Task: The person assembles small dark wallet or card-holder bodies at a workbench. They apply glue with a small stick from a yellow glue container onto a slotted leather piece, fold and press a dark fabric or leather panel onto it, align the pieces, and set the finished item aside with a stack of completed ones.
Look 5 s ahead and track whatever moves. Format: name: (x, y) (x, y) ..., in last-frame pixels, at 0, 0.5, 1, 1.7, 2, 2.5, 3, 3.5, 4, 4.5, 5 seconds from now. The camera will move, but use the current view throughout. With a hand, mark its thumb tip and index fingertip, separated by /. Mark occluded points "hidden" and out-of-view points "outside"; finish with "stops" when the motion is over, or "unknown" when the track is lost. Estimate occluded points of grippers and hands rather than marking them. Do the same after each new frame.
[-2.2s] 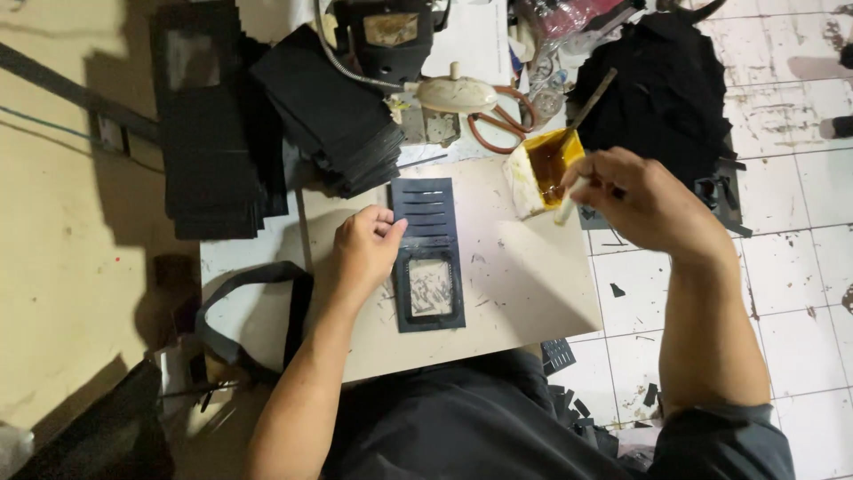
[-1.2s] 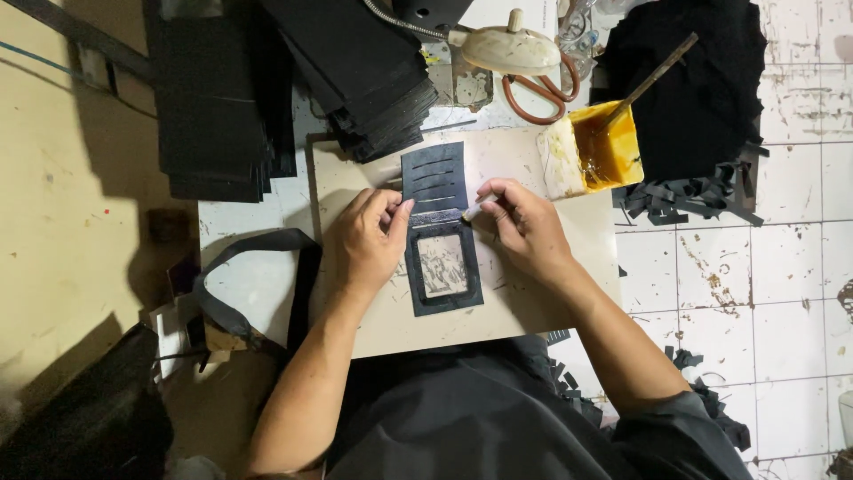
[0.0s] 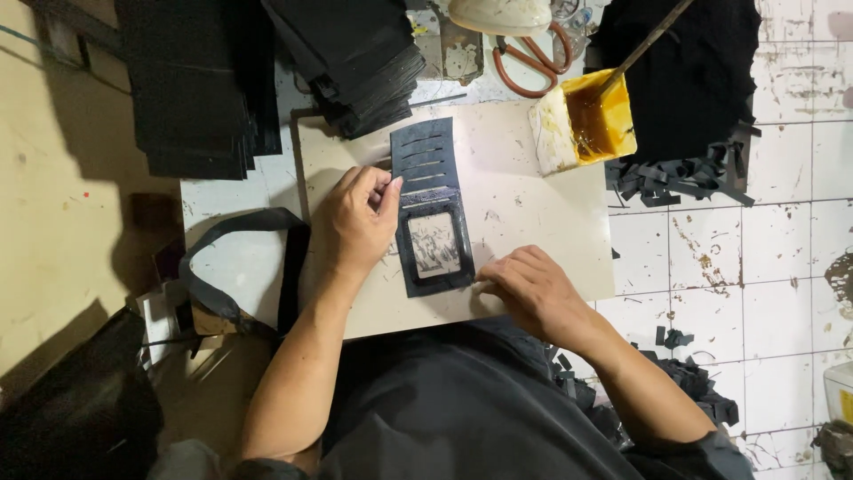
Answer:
slotted dark leather piece with window: (431, 205) (455, 213) (448, 208) (433, 178) (424, 203) (443, 198) (428, 198) (402, 264) stops
small white glue applicator stick: (485, 285) (604, 132) (619, 133) (474, 178) (418, 196) (433, 246) (499, 262) (501, 231) (496, 243) (490, 272) (491, 252)
left hand: (397, 182)/(389, 189) (418, 192)/(409, 192) (406, 189)/(405, 182) (410, 178)/(404, 179) (410, 177)/(402, 177) (412, 177)/(405, 179) (390, 197)/(386, 194) (378, 309)/(370, 300) stops
right hand: (486, 281)/(474, 276) (603, 131)/(609, 120) (629, 126)/(626, 108) (427, 190)/(414, 177) (424, 191)/(414, 178) (438, 245)/(427, 234) (508, 260)/(499, 248) (505, 234)/(503, 219) (497, 247)/(494, 230) (492, 279)/(485, 263) (501, 259)/(493, 240)

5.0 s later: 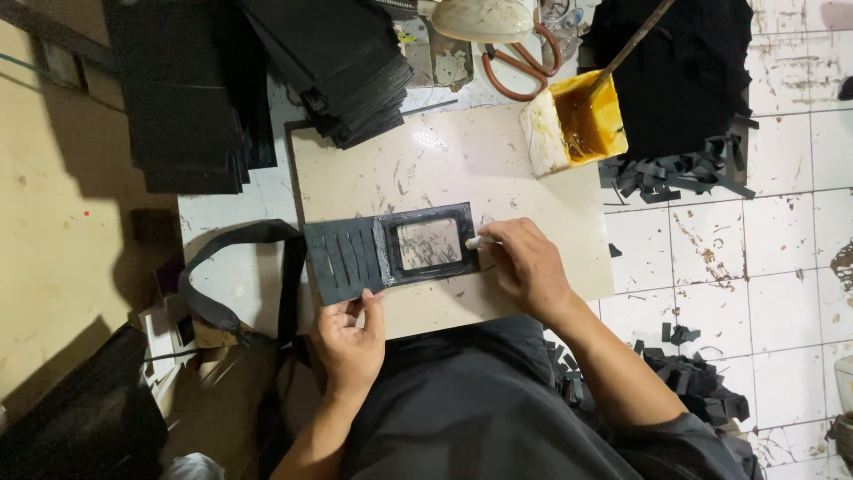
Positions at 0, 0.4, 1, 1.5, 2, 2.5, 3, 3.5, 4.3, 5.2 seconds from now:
slotted dark leather piece with window: (391, 252) (391, 251) (389, 252) (390, 250) (384, 249) (428, 230) (429, 219) stops
small white glue applicator stick: (480, 241) (479, 235) (472, 231) (481, 230) (480, 259) (497, 164) (508, 127) (484, 140) stops
black rectangular fabric panel: hidden hidden hidden hidden hidden hidden hidden hidden (347, 115) (390, 202)
left hand: (372, 299)/(358, 295) (372, 298)/(359, 303) (371, 299)/(359, 299) (371, 297)/(357, 303) (361, 297)/(355, 297) (387, 198)/(389, 183) outside outside (326, 88)/(317, 81) (406, 247)/(379, 206)
right hand: (490, 249)/(481, 229) (484, 241)/(483, 221) (476, 235)/(472, 223) (490, 236)/(483, 217) (486, 258)/(473, 248) (510, 187)/(496, 163) (495, 169)/(500, 128) (489, 172)/(492, 135) (436, 216)/(447, 177) (392, 230)/(394, 218)

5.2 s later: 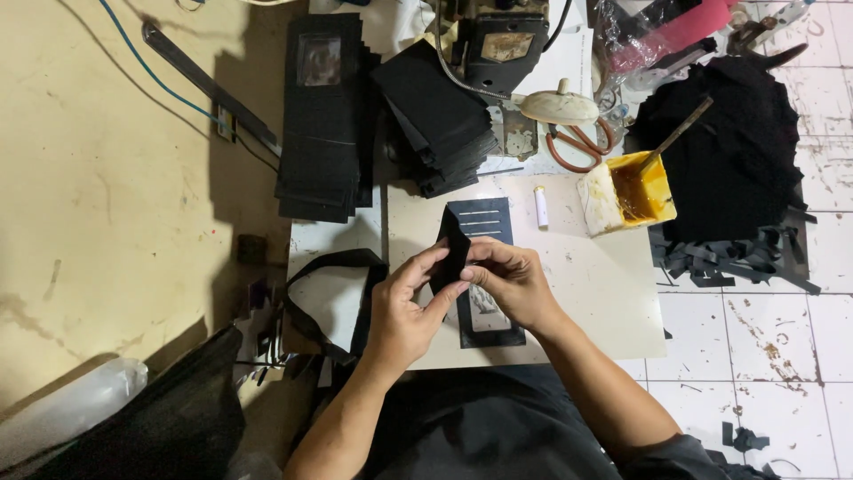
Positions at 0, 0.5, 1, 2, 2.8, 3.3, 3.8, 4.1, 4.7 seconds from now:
black rectangular fabric panel: (454, 249) (514, 251) (482, 336) (481, 310) (484, 313) (480, 318) (476, 314) (485, 322) (466, 310)
black rectangular fabric panel: (444, 259) (389, 236) (377, 255) stops
left hand: (467, 287)/(447, 251) (386, 231)/(354, 203) (466, 337)/(460, 342) (456, 311)/(447, 320) (461, 315)/(448, 325) (437, 301)/(450, 282) (428, 292)/(441, 267) (502, 343)/(481, 280) (467, 393)/(458, 344)
right hand: (453, 273)/(455, 263) (542, 252)/(548, 258) (516, 329)/(521, 313) (495, 290)/(511, 302) (504, 294)/(498, 275) (487, 276)/(514, 223) (456, 355)/(468, 269) (481, 276)/(499, 215) (466, 337)/(480, 259)

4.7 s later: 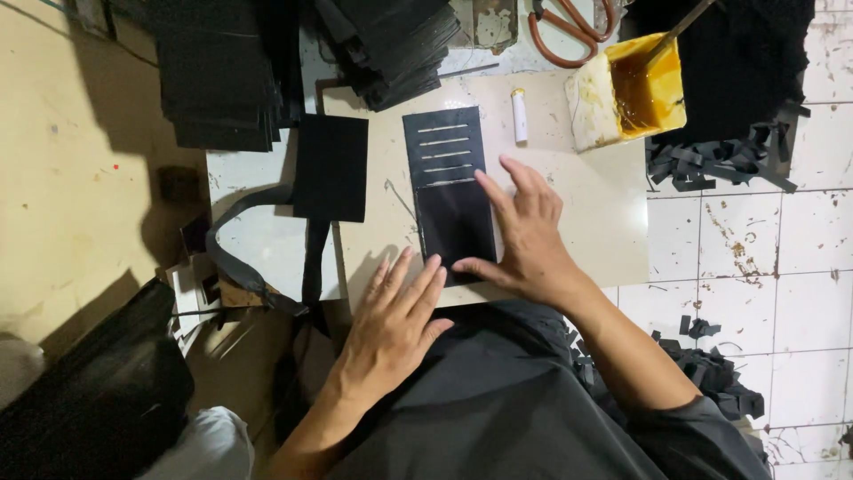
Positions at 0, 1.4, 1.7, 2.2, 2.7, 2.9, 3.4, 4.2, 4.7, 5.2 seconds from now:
slotted dark leather piece with window: (449, 189) (454, 221) (502, 221) (770, 309) (653, 312) (641, 313) (632, 317) (609, 333) hidden hidden
small white glue applicator stick: (520, 116) (520, 116) (520, 116) (520, 116) (520, 116) (520, 116) (520, 116) (520, 116) (520, 116) (543, 152)
black rectangular fabric panel: (457, 233) (462, 264) (496, 273) (725, 314) (625, 313) (616, 315) (608, 321) (598, 338) hidden hidden
left hand: (452, 322)/(445, 271) (452, 213)/(401, 151) (493, 246)/(466, 156) (557, 226)/(564, 183) (549, 222)/(557, 184) (547, 221)/(554, 185) (541, 220)/(549, 186) (535, 214)/(539, 182) (476, 211)/(478, 213) (327, 30)/outside
right hand: (456, 262)/(477, 172) (548, 227)/(509, 199) (509, 273)/(539, 210) (761, 325)/(816, 327) (653, 321)/(684, 325) (643, 322)/(671, 326) (634, 328)/(664, 332) (671, 291)/(682, 281) (527, 149)/(565, 119) (549, 175)/(532, 165)

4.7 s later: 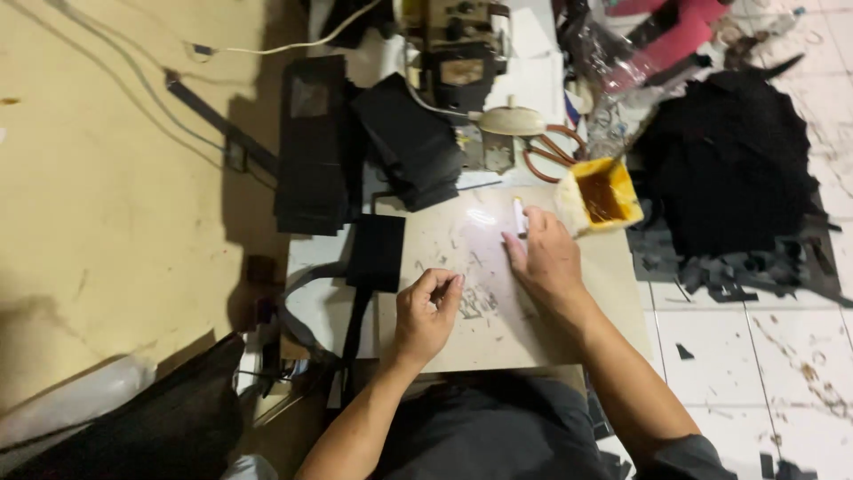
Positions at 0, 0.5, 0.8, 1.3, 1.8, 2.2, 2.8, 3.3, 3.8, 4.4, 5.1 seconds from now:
small white glue applicator stick: (518, 217) (508, 234) (513, 244) (597, 225) (592, 202) (589, 209) (561, 271) (470, 258) (470, 284) (476, 299) (470, 280)
slotted dark leather piece with window: (309, 136) (309, 136) (319, 148) (418, 291) (483, 299) (476, 301) (472, 285) (463, 283) stops
left hand: (459, 279)/(461, 281) (350, 182)/(297, 164) (351, 186)/(328, 178) (360, 317)/(364, 297) (429, 285)/(434, 281) (446, 294)/(432, 278) (448, 283)/(434, 261) stops
right hand: (502, 236)/(526, 211) (520, 251)/(506, 246) (504, 264)/(503, 253) (602, 232)/(608, 220) (590, 199)/(595, 193) (591, 203)/(592, 193) (588, 274)/(589, 270) (482, 257)/(474, 249) (484, 278)/(471, 272) (486, 291)/(473, 287) (483, 280)/(473, 272)

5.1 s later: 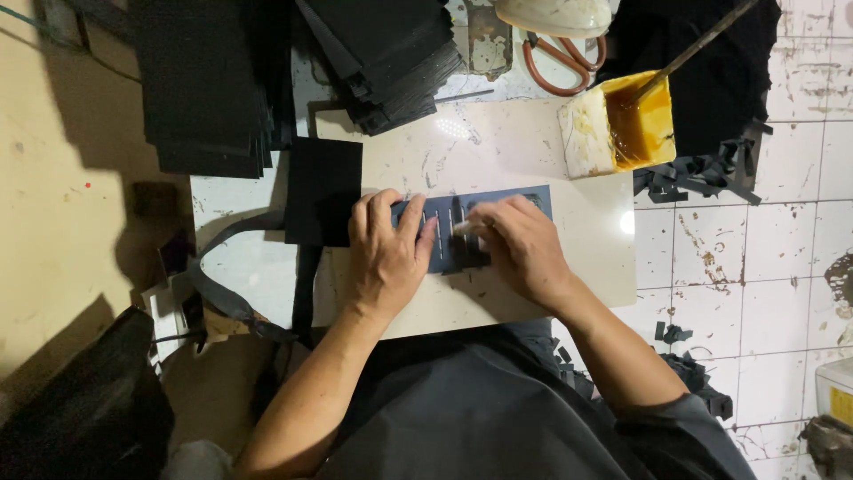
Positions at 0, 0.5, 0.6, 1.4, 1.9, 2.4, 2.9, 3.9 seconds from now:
small white glue applicator stick: (467, 228) (460, 205) (463, 226) (466, 200) (464, 259) (661, 127) (613, 150) (536, 196)
slotted dark leather piece with window: (461, 232) (456, 231) (457, 230) (456, 233) (461, 234) (461, 226) (450, 239) (438, 234)
left hand: (436, 217)/(422, 197) (433, 217)/(419, 194) (433, 215)/(419, 195) (433, 219)/(420, 197) (435, 221)/(421, 199) (415, 227)/(374, 171) (416, 235)/(378, 192) (420, 231)/(366, 191)
right hand: (478, 226)/(468, 216) (467, 202)/(460, 191) (470, 222)/(461, 218) (472, 193)/(462, 188) (464, 261)/(460, 253) (671, 124)/(674, 111) (621, 148)/(615, 138) (536, 190)/(533, 178)

